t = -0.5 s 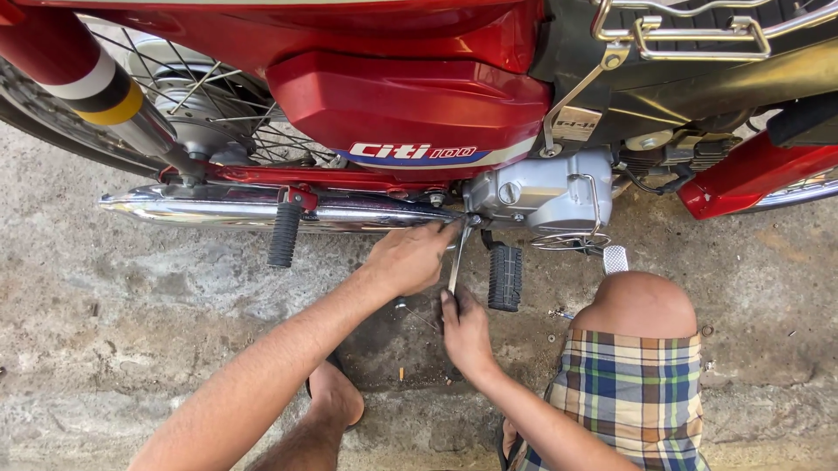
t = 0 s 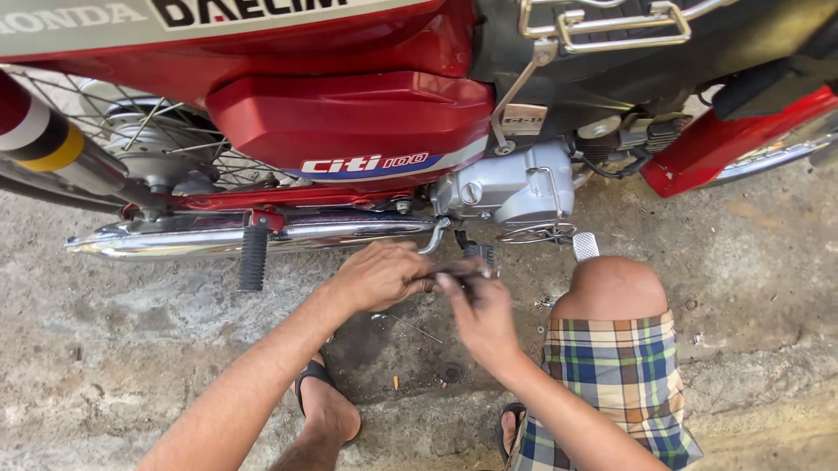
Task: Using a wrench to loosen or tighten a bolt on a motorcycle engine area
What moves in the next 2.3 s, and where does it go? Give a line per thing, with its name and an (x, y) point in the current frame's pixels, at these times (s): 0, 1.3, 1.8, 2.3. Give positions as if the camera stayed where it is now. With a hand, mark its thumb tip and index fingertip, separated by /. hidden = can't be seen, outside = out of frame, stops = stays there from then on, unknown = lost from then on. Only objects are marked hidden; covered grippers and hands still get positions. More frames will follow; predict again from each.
metal wrench: (453, 270) (461, 250) (457, 247) (453, 249)
left hand: (439, 286)/(419, 288) (405, 272)/(437, 225) (402, 263)/(434, 226) (403, 258)/(442, 222)
right hand: (446, 277)/(442, 273) (460, 277)/(464, 251) (455, 264)/(450, 247) (464, 268)/(459, 238)

